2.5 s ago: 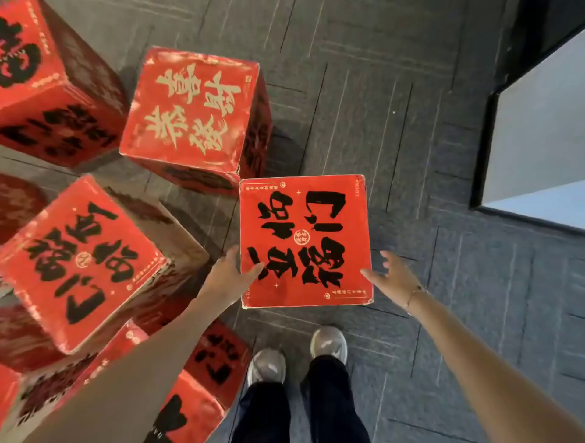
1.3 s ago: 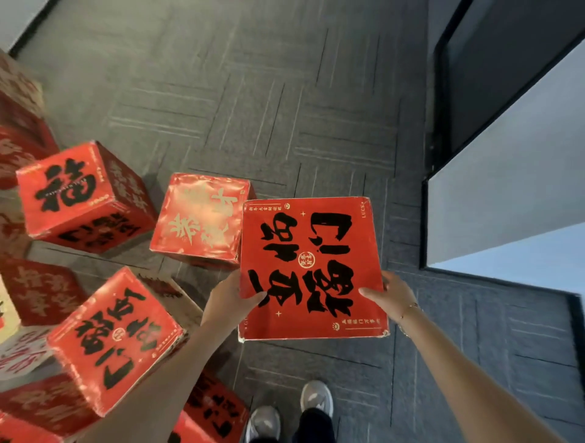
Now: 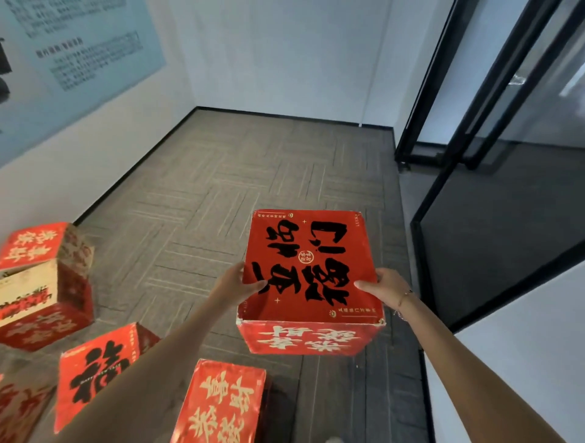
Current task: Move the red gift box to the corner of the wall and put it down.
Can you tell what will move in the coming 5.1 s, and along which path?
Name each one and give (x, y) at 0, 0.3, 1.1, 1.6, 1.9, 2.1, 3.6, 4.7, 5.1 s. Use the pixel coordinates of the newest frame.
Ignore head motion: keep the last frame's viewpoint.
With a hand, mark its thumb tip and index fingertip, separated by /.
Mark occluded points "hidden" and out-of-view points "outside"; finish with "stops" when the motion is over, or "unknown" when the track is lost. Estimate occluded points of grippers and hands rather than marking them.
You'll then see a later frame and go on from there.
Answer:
red gift box with black calligraphy: (309, 279) (301, 223) (262, 134) (227, 86) (217, 74) (210, 65) (185, 31) (176, 24) (184, 33)
left hand: (267, 283)/(258, 271) (266, 228)/(255, 219) (237, 131)/(230, 130) (205, 84)/(199, 84) (197, 71)/(190, 70) (193, 60)/(187, 63) (171, 25)/(168, 25) (165, 19)/(163, 19) (173, 30)/(171, 32)
right hand: (353, 281)/(357, 282) (337, 222)/(340, 223) (286, 125)/(290, 130) (248, 78)/(252, 81) (235, 65)/(240, 69) (228, 58)/(232, 57) (198, 26)/(202, 29) (188, 22)/(193, 25) (193, 30)/(199, 33)

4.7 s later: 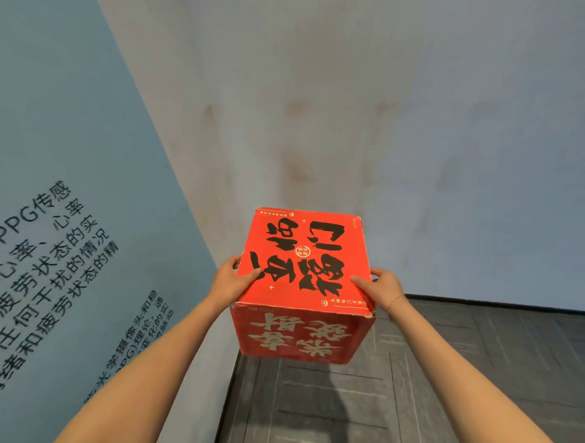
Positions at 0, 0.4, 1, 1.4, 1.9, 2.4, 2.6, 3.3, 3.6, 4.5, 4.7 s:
red gift box with black calligraphy: (303, 281) (305, 286) (300, 291) (293, 306) (291, 304) (284, 310) (280, 306) (279, 305) stops
left hand: (261, 269)/(248, 259) (268, 263)/(257, 256) (272, 263)/(265, 255) (267, 281)/(260, 275) (265, 286)/(259, 280) (263, 291)/(253, 282) (261, 291)/(250, 282) (260, 287)/(249, 275) (259, 289)/(248, 277) (262, 290)/(254, 277) (261, 290)/(254, 277)
right hand: (351, 277)/(358, 274) (339, 262)/(349, 259) (325, 267)/(335, 265) (311, 287)/(319, 283) (305, 290)/(311, 286) (295, 298)/(302, 293) (292, 294)/(299, 289) (291, 297)/(297, 290) (290, 298)/(297, 291) (286, 295)/(294, 280) (287, 297)/(294, 281)

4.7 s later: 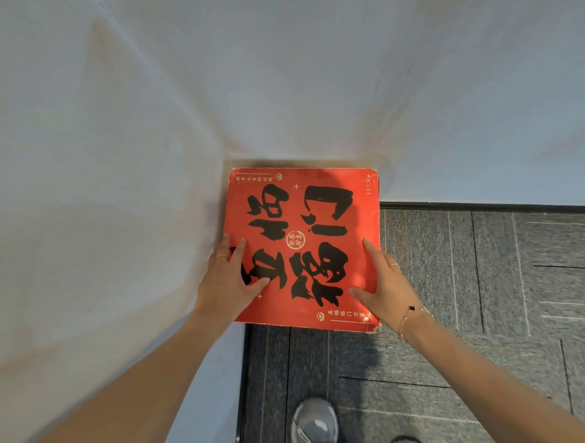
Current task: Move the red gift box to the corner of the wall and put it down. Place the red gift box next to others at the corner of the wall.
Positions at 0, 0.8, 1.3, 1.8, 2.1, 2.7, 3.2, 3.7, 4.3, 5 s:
left hand: (269, 273)/(240, 232) (302, 241)/(255, 191) unknown
right hand: (349, 288)/(366, 236) (408, 267)/(437, 201) unknown

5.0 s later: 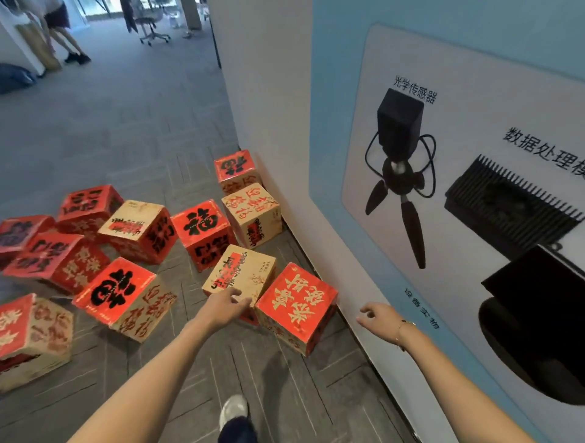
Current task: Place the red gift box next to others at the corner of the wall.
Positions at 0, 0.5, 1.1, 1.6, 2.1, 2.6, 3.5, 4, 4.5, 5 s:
red gift box with gold calligraphy: (296, 307) (296, 307) (296, 307) (296, 307) (298, 307) (300, 308) (336, 321) outside hidden hidden
left hand: (251, 297)/(240, 295) (253, 253)/(249, 247) (274, 273)/(271, 269) (275, 292)/(275, 288) (275, 300)/(270, 290) (280, 298)/(274, 288) (295, 304)/(294, 281) outside/(376, 405) unknown
right hand: (358, 318)/(360, 314) (320, 290)/(331, 291) (311, 308)/(320, 308) (308, 322)/(315, 323) (308, 323)/(318, 325) (305, 323)/(318, 326) (323, 358)/(341, 364) outside unknown

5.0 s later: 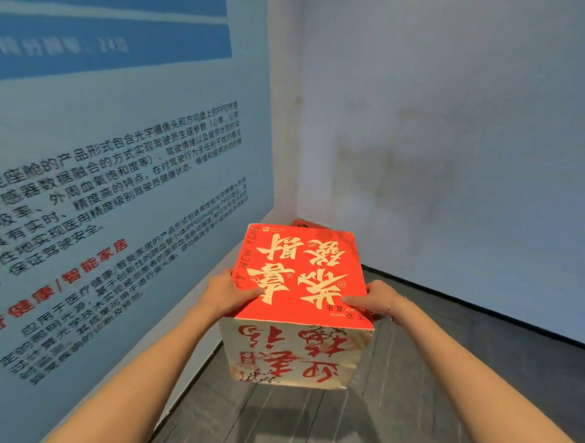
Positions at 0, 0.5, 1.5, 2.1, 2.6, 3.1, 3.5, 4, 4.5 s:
red gift box with gold calligraphy: (298, 301) (360, 214) (393, 181) (378, 183) (374, 206) (355, 239) (347, 246) stops
left hand: (267, 289)/(247, 278) (339, 209)/(322, 201) (375, 183)/(360, 180) (363, 187)/(356, 183) (360, 208)/(350, 204) (342, 239)/(334, 234) (334, 248)/(326, 242) (332, 251)/(324, 243) (332, 249)/(327, 239)
right hand: (338, 297)/(348, 299) (387, 229)/(396, 233) (412, 193)/(417, 199) (392, 197)/(398, 203) (385, 218)/(392, 223) (364, 250)/(371, 254) (355, 258)/(362, 261) stops

